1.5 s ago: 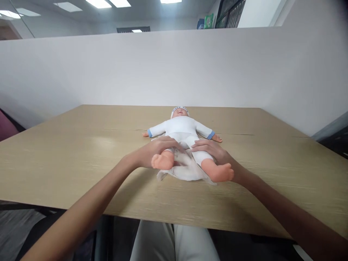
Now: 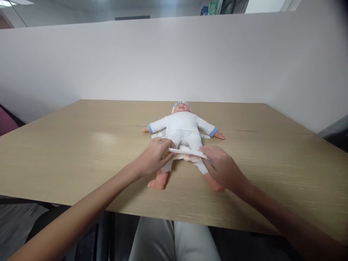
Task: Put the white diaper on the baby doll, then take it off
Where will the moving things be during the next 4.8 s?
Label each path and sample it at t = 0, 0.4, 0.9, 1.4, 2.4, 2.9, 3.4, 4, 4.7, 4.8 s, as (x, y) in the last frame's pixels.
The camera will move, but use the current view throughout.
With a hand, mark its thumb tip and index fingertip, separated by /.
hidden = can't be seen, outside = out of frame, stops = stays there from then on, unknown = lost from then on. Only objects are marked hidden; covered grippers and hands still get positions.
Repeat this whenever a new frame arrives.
white diaper: (186, 151) (183, 132) (181, 133) (181, 132) (182, 135) stops
left hand: (175, 153)/(174, 153) (176, 115)/(172, 122) (176, 115)/(171, 124) (175, 116)/(168, 125) (193, 117)/(192, 119) (200, 131)/(194, 126) (199, 134)/(195, 120) (197, 133)/(195, 117) (157, 130)/(155, 132) (158, 133)/(155, 134)
right hand: (204, 157)/(197, 156) (195, 120)/(192, 125) (193, 120)/(189, 122) (197, 116)/(197, 116) (204, 135)/(209, 137) (201, 139)/(210, 143) (197, 120)/(206, 128) (194, 130)/(191, 124) (197, 136)/(193, 123) (199, 135)/(195, 121)

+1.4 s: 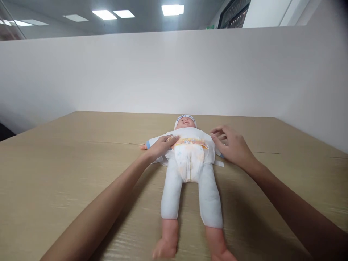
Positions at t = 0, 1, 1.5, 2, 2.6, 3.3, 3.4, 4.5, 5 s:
left hand: (182, 137)/(173, 147) (207, 141)/(205, 142) (215, 157)/(205, 149) (213, 160)/(206, 142) (210, 159)/(206, 137) (159, 153)/(156, 154) (159, 156)/(155, 156) (179, 144)/(174, 151) (174, 137)/(175, 147)
right hand: (209, 137)/(209, 136) (217, 159)/(223, 160) (214, 164)/(225, 170) (211, 143)/(220, 152) (207, 157)/(202, 147) (211, 166)/(205, 146) (215, 164)/(209, 145) (174, 156)/(172, 137) (176, 142)/(184, 141)

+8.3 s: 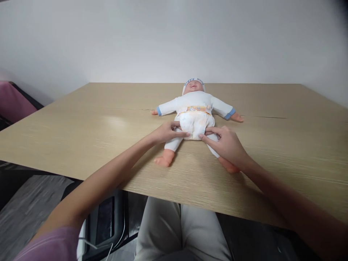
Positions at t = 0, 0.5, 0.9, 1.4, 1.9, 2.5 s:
left hand: (191, 135)/(188, 133) (190, 131)/(190, 130) (191, 132)/(190, 129) (191, 133)/(191, 128) (190, 133)/(189, 127) (167, 113)/(167, 116)
right hand: (201, 135)/(202, 135) (203, 134)/(205, 133) (202, 134)/(207, 134) (203, 134)/(208, 132) (205, 135)/(209, 131) (227, 120)/(232, 115)

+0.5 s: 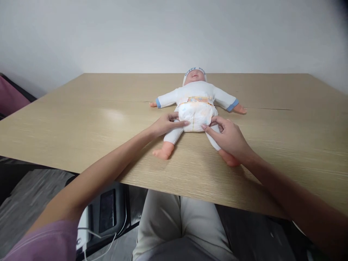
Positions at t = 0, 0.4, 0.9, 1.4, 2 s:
left hand: (191, 123)/(190, 122) (191, 125)/(191, 121) (192, 125)/(191, 120) (191, 125)/(189, 119) (166, 104)/(166, 107)
right hand: (204, 126)/(206, 126) (203, 126)/(208, 126) (204, 126)/(209, 125) (205, 127)/(210, 123) (229, 112)/(234, 106)

